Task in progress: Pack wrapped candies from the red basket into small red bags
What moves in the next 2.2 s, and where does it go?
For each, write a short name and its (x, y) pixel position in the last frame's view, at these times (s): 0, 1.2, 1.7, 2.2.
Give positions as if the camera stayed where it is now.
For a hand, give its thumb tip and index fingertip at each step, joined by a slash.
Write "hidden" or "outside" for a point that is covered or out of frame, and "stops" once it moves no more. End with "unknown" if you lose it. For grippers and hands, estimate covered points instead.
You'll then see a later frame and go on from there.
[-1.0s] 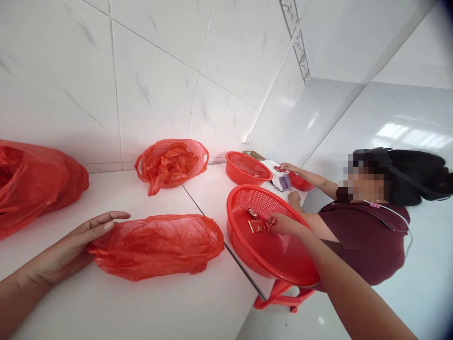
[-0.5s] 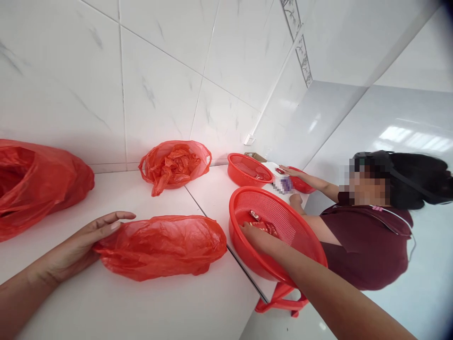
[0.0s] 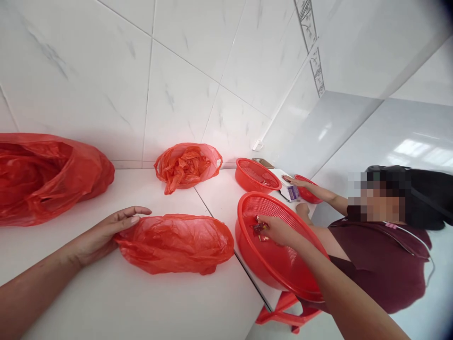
dark red wrapped candy: (259, 228) (170, 243) stops
red and gold wrapped candy: (264, 234) (264, 234) (262, 228) (260, 222)
right hand: (262, 231)/(259, 230) (265, 221)/(267, 218) unknown

